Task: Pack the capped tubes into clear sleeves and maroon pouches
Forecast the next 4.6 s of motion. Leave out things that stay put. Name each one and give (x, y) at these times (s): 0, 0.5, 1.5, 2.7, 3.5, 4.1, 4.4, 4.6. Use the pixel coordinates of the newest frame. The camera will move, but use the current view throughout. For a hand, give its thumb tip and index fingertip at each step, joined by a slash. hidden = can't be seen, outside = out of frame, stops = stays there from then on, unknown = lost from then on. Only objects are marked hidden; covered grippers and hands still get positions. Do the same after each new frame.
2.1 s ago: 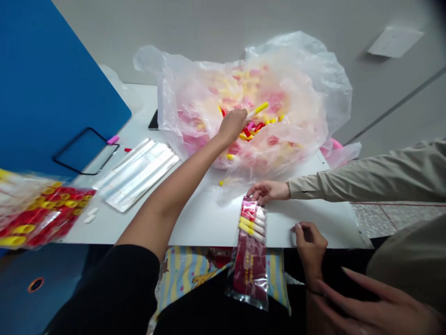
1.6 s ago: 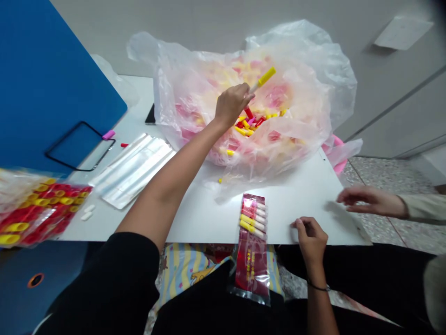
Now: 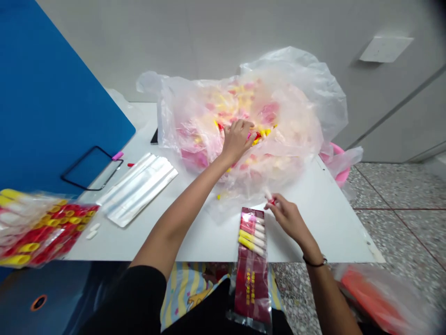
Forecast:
white tube with yellow cap: hidden (280, 203) (265, 211) (253, 216) (245, 219) (242, 224) (240, 228) hidden
white tube with red cap: (270, 197) (265, 208) stops
clear sleeve of capped tubes: (252, 264) (253, 261) (224, 245) (219, 252) (239, 270) (249, 272) stops
flat maroon printed pouch: (252, 267) (254, 265) (223, 246) (218, 253) (238, 274) (249, 277) stops
left hand: (255, 134)/(252, 128) (271, 253)/(258, 215) (250, 250)/(247, 216) (252, 247)/(244, 216) (238, 229)/(242, 220) (239, 226)/(244, 225) (240, 228)/(246, 230) (239, 228)/(246, 230)
right hand: (270, 203)/(269, 201) (278, 205)/(276, 198) (268, 216)/(273, 215) (250, 218)/(249, 215) (248, 219)/(244, 220) (244, 223)/(248, 229) (243, 225)/(247, 230) (244, 227)/(248, 232)

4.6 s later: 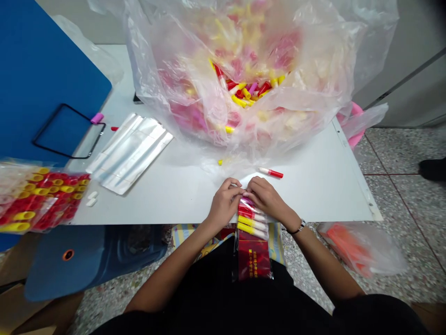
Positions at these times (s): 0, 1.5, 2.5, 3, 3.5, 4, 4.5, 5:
clear sleeve of capped tubes: (253, 234) (260, 228) (254, 232) (253, 234) (252, 236) (251, 242) (250, 244) (246, 231)
flat maroon printed pouch: (253, 236) (260, 230) (254, 235) (253, 237) (252, 238) (251, 243) (250, 245) (246, 232)
left hand: (242, 194)/(248, 196) (253, 186)/(256, 189) (253, 189)/(256, 193) (254, 191)/(255, 194) (253, 189)/(254, 193) (248, 196)/(247, 199) (247, 198)/(247, 201) (253, 184)/(255, 187)
right hand: (247, 193)/(250, 197) (275, 167)/(281, 166) (257, 201)/(254, 192) (258, 203)/(252, 190) (254, 210)/(248, 184) (251, 212)/(246, 181) (251, 213)/(239, 184) (283, 173)/(281, 170)

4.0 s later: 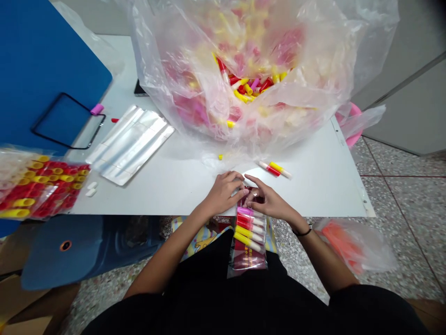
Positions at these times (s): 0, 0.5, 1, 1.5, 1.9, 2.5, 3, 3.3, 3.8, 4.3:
white tube with yellow cap: (280, 169) (280, 169) (280, 166) (264, 175) (260, 181) (257, 191) (254, 191) (252, 200) stops
white tube with red cap: (269, 168) (269, 168) (269, 168) (269, 168) (269, 168) (269, 168) (269, 168) (269, 168) (275, 167) (259, 174)
clear sleeve of capped tubes: (249, 233) (247, 235) (244, 223) (242, 223) (241, 226) (242, 229) (242, 227) stops
flat maroon printed pouch: (249, 234) (247, 236) (244, 224) (242, 224) (241, 227) (242, 230) (242, 228) stops
left hand: (247, 189)/(246, 193) (246, 192)/(245, 195) (252, 178)/(254, 181) (252, 179)/(252, 182) (253, 180)/(252, 184) (249, 182)/(250, 185) stops
right hand: (249, 205)/(245, 175) (249, 205)/(238, 177) (282, 168)/(280, 166) (263, 178)/(258, 160) (261, 183)/(253, 172) (253, 192)/(249, 183) (254, 191)/(249, 185) (253, 194)/(254, 179) (271, 170)/(273, 164) (257, 174)/(256, 162)

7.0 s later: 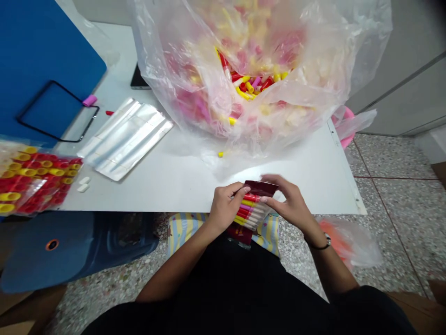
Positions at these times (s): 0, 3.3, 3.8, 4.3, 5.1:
white tube with yellow cap: (253, 205) hidden hidden (314, 195) (310, 160)
white tube with red cap: (256, 199) hidden hidden (333, 193) (326, 155)
clear sleeve of capped tubes: (249, 215) hidden hidden (337, 187) (270, 173)
flat maroon printed pouch: (250, 211) hidden hidden (384, 173) (280, 163)
left hand: (249, 188)/(241, 203) (233, 196)/(233, 189) (232, 196)/(232, 188) (376, 254)/(342, 140) (264, 166)/(270, 166)

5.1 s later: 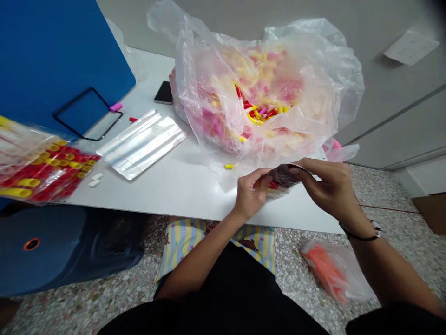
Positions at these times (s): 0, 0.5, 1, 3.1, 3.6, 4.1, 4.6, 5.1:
white tube with yellow cap: (310, 174) (308, 165) hidden hidden hidden hidden hidden hidden
white tube with red cap: (322, 171) (319, 161) hidden hidden hidden hidden hidden hidden
clear sleeve of capped tubes: (277, 182) (298, 168) (282, 186) (269, 183) (259, 190) (267, 194) stops
flat maroon printed pouch: (286, 175) (295, 178) (305, 181) hidden (307, 184) stops
left hand: (272, 176)/(276, 178) (261, 182)/(258, 178) (257, 187)/(260, 185) (281, 172)/(272, 183) (281, 179)/(274, 186) (275, 174)/(272, 173) (267, 183)/(263, 193) (269, 181)/(272, 184)

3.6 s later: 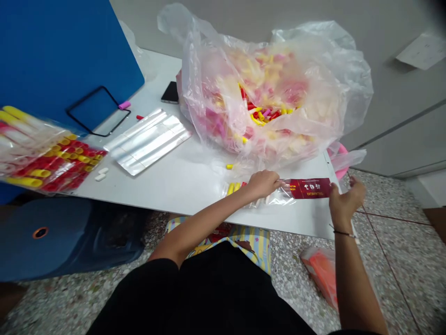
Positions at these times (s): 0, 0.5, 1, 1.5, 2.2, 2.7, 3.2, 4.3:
white tube with yellow cap: hidden hidden hidden hidden (275, 192) (289, 194) (364, 197) (288, 192)
white tube with red cap: hidden hidden hidden hidden (281, 187) (297, 192) (380, 192) (298, 191)
clear sleeve of capped tubes: (259, 192) (266, 195) (266, 197) (269, 198) (266, 204) (287, 196) (346, 204) (278, 195)
left hand: (282, 182)/(275, 188) (274, 176)/(271, 175) (267, 184)/(262, 194) (268, 182)/(272, 186) (263, 199)/(264, 201) (250, 190)/(251, 177) (245, 188)/(247, 185) (251, 196)/(258, 193)
right hand: (327, 183)/(338, 180) (278, 183)/(265, 184) (277, 183)/(269, 191) (280, 190)/(273, 190) (292, 180)/(283, 178) (319, 188)/(311, 185) (356, 178)/(356, 188) unknown

